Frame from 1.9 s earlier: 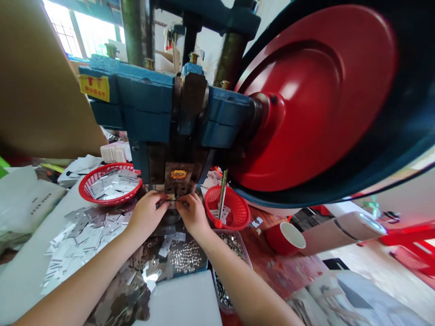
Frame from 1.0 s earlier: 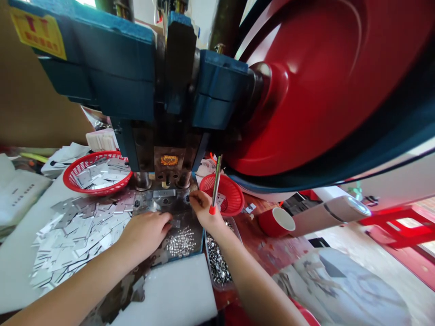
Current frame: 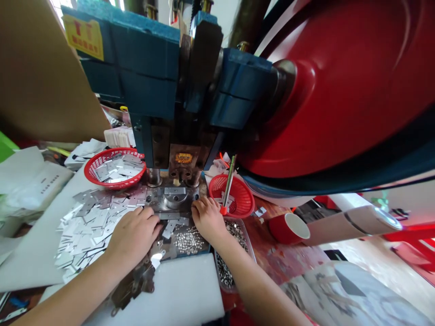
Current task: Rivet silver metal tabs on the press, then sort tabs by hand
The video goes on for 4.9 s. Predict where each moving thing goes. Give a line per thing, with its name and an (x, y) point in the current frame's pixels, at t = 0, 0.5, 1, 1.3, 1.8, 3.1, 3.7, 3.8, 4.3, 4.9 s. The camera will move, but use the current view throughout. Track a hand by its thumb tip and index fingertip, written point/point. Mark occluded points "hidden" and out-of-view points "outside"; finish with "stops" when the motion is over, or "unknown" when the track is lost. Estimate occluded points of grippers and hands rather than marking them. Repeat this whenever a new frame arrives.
silver metal tab: (175, 191) (175, 191) (175, 191) (175, 191) (175, 191) (176, 189) (177, 189) (176, 190) (176, 190) (194, 183)
left hand: (160, 223)/(158, 225) (154, 230)/(155, 231) (160, 226)/(157, 232) (158, 228)/(158, 228) (150, 226)/(152, 223) (170, 186)/(171, 185) (171, 184)/(172, 184) (165, 185)/(166, 183) (124, 202)/(127, 196) (143, 221)/(147, 219)
right hand: (194, 206)/(193, 209) (194, 205)/(193, 209) (194, 205)/(194, 208) (194, 205)/(193, 208) (181, 188)/(180, 190) (184, 195)/(174, 190) (189, 197)/(176, 190) (195, 196)/(187, 189) (225, 212)/(211, 196) (202, 185)/(201, 190)

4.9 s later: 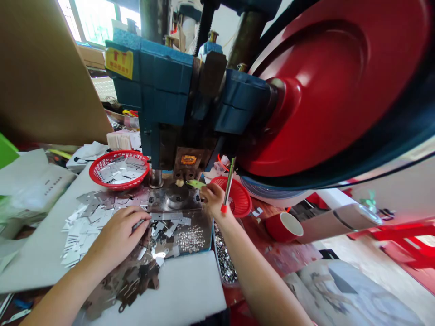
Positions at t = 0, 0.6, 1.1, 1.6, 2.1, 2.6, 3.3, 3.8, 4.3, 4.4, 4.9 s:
silver metal tab: hidden hidden (154, 218) (166, 215) (175, 198) (176, 188) (176, 192) stops
left hand: (148, 220)/(151, 220) (154, 218)/(155, 222) (154, 220)/(158, 202) (162, 208)/(162, 203) (163, 203)/(175, 195) (163, 197)/(175, 191) (171, 226)/(170, 224) (167, 219)/(167, 219) (159, 214)/(166, 204) (161, 216)/(165, 211) (163, 217)/(164, 211)
right hand: (203, 187)/(202, 191) (196, 221)/(191, 224) (190, 216)/(188, 218) (184, 196)/(177, 192) (182, 197)/(179, 194) (181, 190)/(179, 185) (198, 202)/(192, 202) (201, 202)/(197, 200) (200, 207)/(192, 204) stops

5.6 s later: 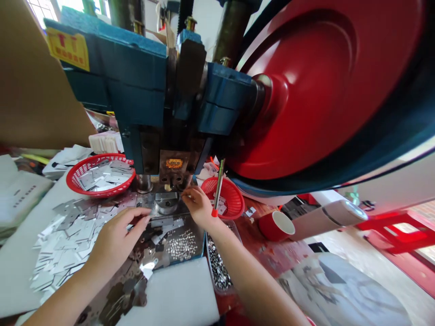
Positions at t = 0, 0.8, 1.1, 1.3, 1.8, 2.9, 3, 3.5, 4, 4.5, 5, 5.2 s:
thin dark metal hanger plate: (154, 216) (158, 197) (156, 199) (157, 198) (154, 199) (157, 194) (159, 193) (163, 192) (164, 192) (165, 188) hidden hidden
left hand: (147, 217)/(148, 212) (155, 196)/(155, 195) (151, 198)/(151, 195) (152, 198)/(152, 196) (149, 199)/(149, 196) (152, 194)/(152, 193) (154, 193)/(155, 192) (161, 193)/(162, 191) (161, 192)/(166, 190) (159, 191)/(163, 187) (124, 211)/(127, 205) (117, 212)/(120, 205)
right hand: (184, 196)/(180, 197) (169, 194)/(168, 192) (175, 192)/(176, 192) (179, 190)/(177, 193) (184, 186)/(180, 188) (164, 203)/(165, 197) (164, 205)/(164, 198) (175, 202)/(165, 195) (174, 201)/(166, 194) (178, 200)/(168, 193) (218, 208)/(212, 197) (221, 206)/(211, 196)

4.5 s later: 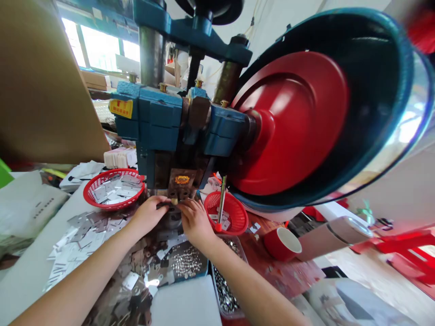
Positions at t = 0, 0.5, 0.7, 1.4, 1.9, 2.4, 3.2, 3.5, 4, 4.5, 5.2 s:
silver metal tab: (174, 203) (173, 210) (173, 210) (215, 207) hidden hidden hidden hidden hidden hidden hidden
silver metal tab: hidden hidden hidden hidden hidden (143, 237) (173, 211) (173, 204) (171, 209) stops
left hand: (166, 204)/(170, 200) (135, 223)/(136, 217) (128, 224)/(130, 217) unknown
right hand: (184, 213)/(175, 206) (222, 221)/(216, 211) (224, 220)/(215, 210) (221, 208)/(219, 209) (192, 241)/(189, 243) (186, 250)/(186, 254) (179, 203)/(176, 205) (177, 207)/(176, 200) (194, 217)/(190, 218) (195, 227)/(192, 228) (173, 212)/(171, 211)

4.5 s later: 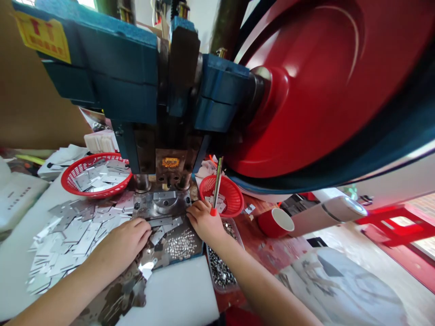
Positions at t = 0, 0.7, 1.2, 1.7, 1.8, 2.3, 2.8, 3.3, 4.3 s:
silver metal tab: (164, 196) (164, 196) (164, 196) (164, 193) (164, 193) (165, 196) (165, 196) (181, 187) hidden
left hand: (147, 231)/(149, 236) (143, 211)/(141, 209) (154, 191)/(153, 191) (159, 192)/(159, 191) (158, 192)/(158, 191) (153, 190)/(153, 187) (115, 219)/(117, 215) (142, 238)/(145, 232) (163, 230)/(170, 223)
right hand: (189, 212)/(186, 213) (164, 198)/(162, 197) (162, 204)/(162, 197) (171, 198)/(165, 193) (170, 200)/(165, 194) (178, 196)/(175, 192) (220, 205)/(204, 195) (185, 188)/(186, 191) (177, 225)/(177, 224)

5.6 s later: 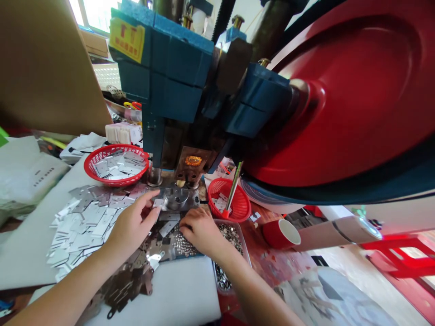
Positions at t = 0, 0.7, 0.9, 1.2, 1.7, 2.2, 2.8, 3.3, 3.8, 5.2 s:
silver metal tab: (159, 204) (162, 208) (163, 210) (169, 208) (176, 188) stops
left hand: (159, 207)/(158, 193) (157, 201)/(158, 194) (158, 202)/(156, 197) (164, 206)/(162, 200) (171, 187)/(176, 182) (174, 188)/(180, 182) (176, 188)/(181, 182) (155, 227)/(156, 223) (156, 218)/(155, 222) (172, 187)/(171, 187)
right hand: (183, 225)/(181, 228) (183, 196)/(175, 190) (183, 196)/(176, 189) (176, 209)/(171, 205) (183, 189)/(181, 186) (183, 190)/(179, 185) (182, 190)/(180, 185) (194, 206)/(188, 205) (195, 211)/(190, 206) (187, 197)/(177, 190)

